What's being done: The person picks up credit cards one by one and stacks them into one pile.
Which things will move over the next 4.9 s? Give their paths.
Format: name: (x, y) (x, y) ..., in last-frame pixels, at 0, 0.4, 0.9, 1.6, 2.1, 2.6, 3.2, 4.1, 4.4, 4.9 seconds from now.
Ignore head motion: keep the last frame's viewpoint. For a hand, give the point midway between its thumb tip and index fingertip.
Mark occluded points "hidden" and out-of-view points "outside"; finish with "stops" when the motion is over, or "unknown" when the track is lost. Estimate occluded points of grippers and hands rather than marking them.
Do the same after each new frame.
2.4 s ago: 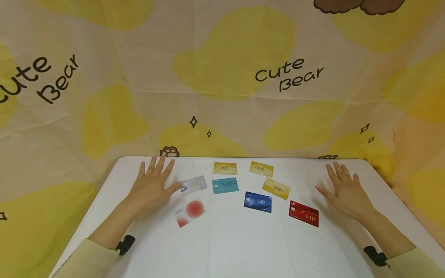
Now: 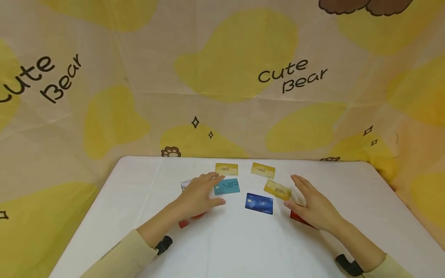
left hand: (222, 190) (228, 192) (238, 192) (246, 198) (246, 203) (246, 203) (244, 201) (245, 199) (245, 199) (239, 205)
right hand: (286, 189) (278, 195) (272, 202) (267, 207) (265, 206) (265, 206) (268, 204) (270, 200) (269, 199) (265, 204)

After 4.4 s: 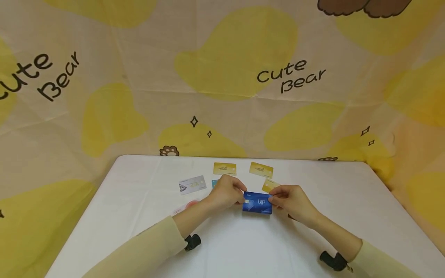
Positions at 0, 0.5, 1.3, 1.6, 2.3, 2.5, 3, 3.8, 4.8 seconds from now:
dark blue VIP card: (257, 202) (253, 208) (244, 224) (245, 231) (244, 236) stops
left hand: (243, 198) (237, 204) (229, 221) (229, 227) stops
right hand: (267, 199) (263, 203) (254, 219) (254, 225) (253, 231) stops

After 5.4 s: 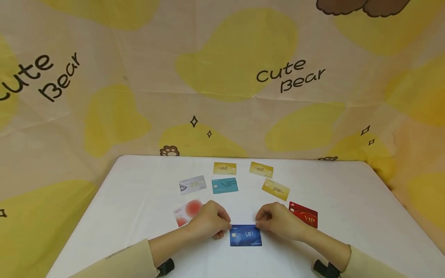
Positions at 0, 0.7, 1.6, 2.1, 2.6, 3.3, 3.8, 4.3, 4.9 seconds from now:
left hand: (230, 227) (208, 208) (190, 201) (182, 201) (176, 206) (175, 216) (173, 219) stops
right hand: (254, 225) (246, 203) (227, 194) (214, 194) (204, 197) (196, 203) (195, 207) stops

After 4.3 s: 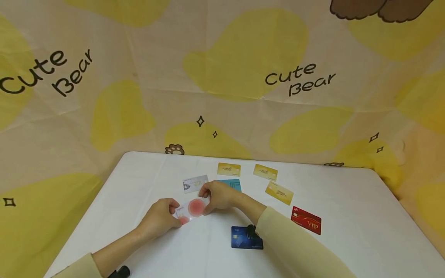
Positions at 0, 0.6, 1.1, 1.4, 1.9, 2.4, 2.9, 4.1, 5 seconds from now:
white card with pink circles: (192, 211) (191, 211) (191, 211) (191, 211) (192, 211) (195, 208) (202, 208) (227, 210) (245, 222)
left hand: (177, 217) (176, 219) (177, 216) (176, 215) (175, 211) (178, 207) (186, 206) (211, 207) (230, 218)
right hand: (198, 206) (199, 207) (198, 206) (199, 204) (199, 202) (204, 200) (211, 200) (236, 204) (254, 216)

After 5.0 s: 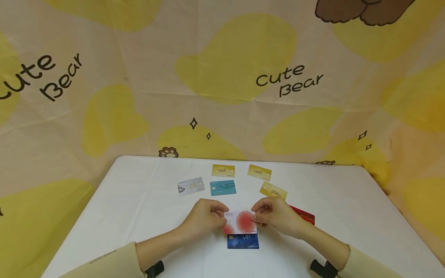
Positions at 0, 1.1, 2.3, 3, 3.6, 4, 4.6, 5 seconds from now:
white card with pink circles: (240, 222) (243, 234) stops
left hand: (225, 219) (228, 232) (227, 233) (227, 233) (227, 234) (227, 233) (233, 218) (242, 211)
right hand: (248, 216) (252, 228) (250, 233) (249, 233) (249, 233) (249, 233) (259, 221) (270, 219)

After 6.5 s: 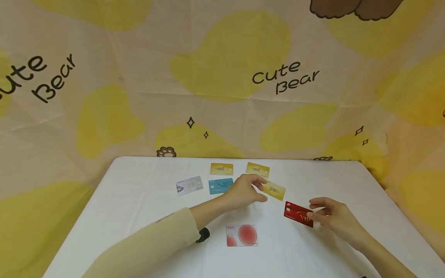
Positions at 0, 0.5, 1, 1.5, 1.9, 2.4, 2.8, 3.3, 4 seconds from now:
left hand: (266, 192) (275, 195) (281, 202) (284, 208) (284, 210) (283, 210) (283, 210) (285, 204) (287, 202)

